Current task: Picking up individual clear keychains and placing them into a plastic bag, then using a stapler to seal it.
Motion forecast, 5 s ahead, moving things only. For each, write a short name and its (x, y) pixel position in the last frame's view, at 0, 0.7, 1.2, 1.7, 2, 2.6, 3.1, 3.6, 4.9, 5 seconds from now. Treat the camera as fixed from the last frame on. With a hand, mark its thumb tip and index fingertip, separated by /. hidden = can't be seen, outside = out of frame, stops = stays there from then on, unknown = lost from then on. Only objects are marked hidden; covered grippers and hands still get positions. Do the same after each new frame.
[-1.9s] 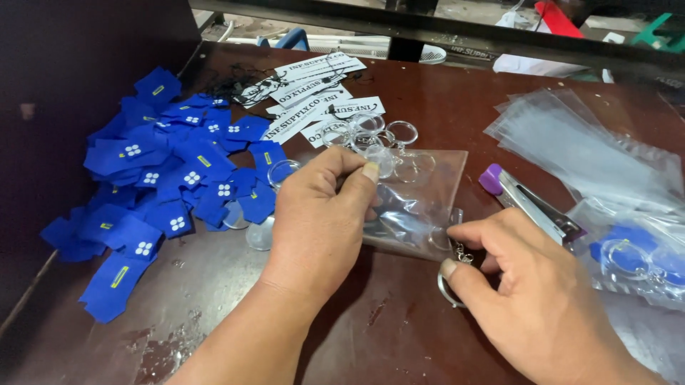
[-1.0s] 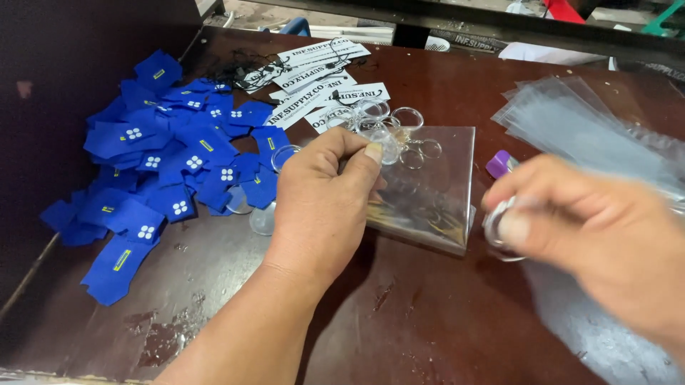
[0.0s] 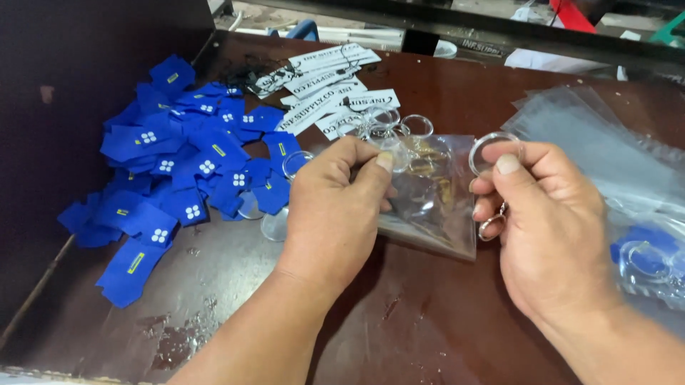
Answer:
clear round keychain with metal ring: (495, 156) (474, 173) (477, 173) (474, 174) (472, 174) stops
right hand: (501, 160)/(487, 159) (487, 167)/(473, 175) (492, 166)/(476, 175) (489, 169)/(475, 178) (487, 170)/(472, 177) (484, 171)/(467, 180) (486, 171)/(469, 176) (486, 172)/(469, 179) (481, 173)/(461, 175) (480, 172)/(461, 174)

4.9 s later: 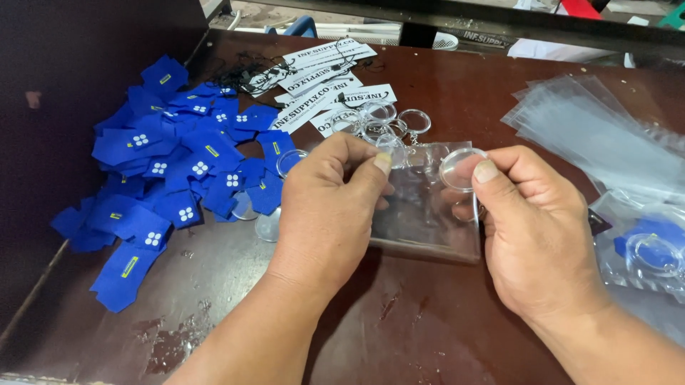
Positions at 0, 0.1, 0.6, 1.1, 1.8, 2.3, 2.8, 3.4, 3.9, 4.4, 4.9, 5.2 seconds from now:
clear round keychain with metal ring: (463, 170) (464, 170) (466, 171) (458, 173) (458, 172) (465, 156) (469, 153) (449, 146) (451, 218) (467, 237) (467, 237) (473, 236)
right hand: (479, 167)/(458, 170) (478, 167)/(458, 169) (479, 165)/(463, 168) (468, 171)/(452, 175) (467, 171)/(452, 174) (473, 161)/(466, 145) (479, 147)/(477, 125) (463, 136)/(453, 134) (451, 176)/(452, 149) (472, 230)/(461, 207) (480, 248)/(461, 211) (472, 248)/(464, 208)

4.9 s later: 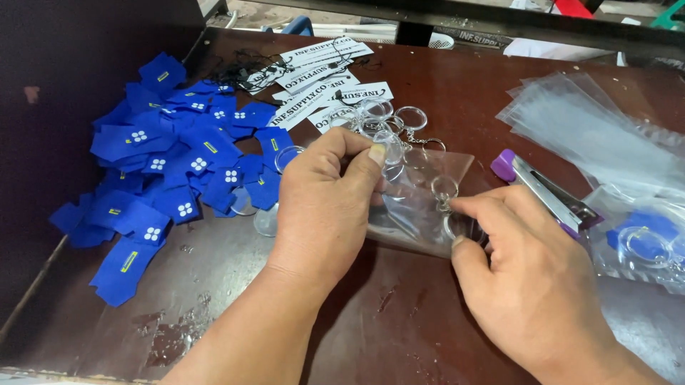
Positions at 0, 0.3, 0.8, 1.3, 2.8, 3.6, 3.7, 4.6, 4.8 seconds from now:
clear round keychain with metal ring: (463, 228) (469, 229) (453, 235) (463, 230) (520, 214) (509, 206) (507, 206) (484, 164) (459, 176)
right hand: (476, 241)/(457, 205) (468, 241)/(460, 202) (446, 243)/(469, 225) (447, 246)/(479, 232) (521, 202)/(504, 217) (509, 202)/(493, 207) (508, 201)/(491, 205) (487, 156)/(468, 166) (464, 170)/(450, 169)

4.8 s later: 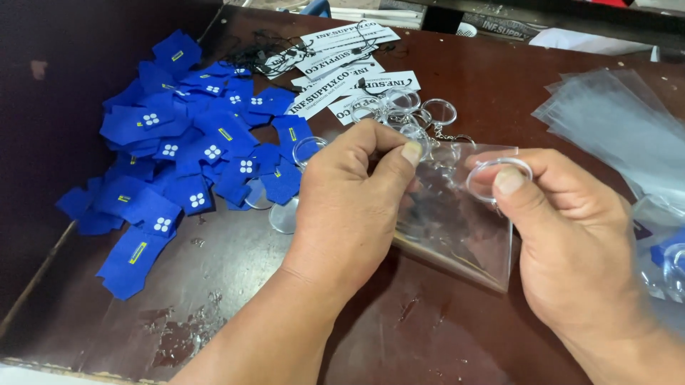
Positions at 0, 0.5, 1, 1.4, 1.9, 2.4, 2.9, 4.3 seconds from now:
clear round keychain with metal ring: (499, 181) (514, 172) (500, 181) (520, 173) (530, 172) (528, 172) (525, 171) (503, 135)
left hand: (412, 151)/(414, 170) (429, 167)/(427, 177) (411, 152)/(411, 161) (424, 160)/(419, 178) (428, 159)/(431, 169) (427, 164)/(423, 183) (425, 167)/(425, 178) (423, 168)/(419, 180)
right hand: (502, 174)/(485, 171) (508, 170)/(495, 173) (492, 183)/(477, 183) (519, 167)/(505, 172) (530, 169)/(514, 173) (529, 170)/(511, 175) (525, 168)/(508, 172) (499, 127)/(510, 117)

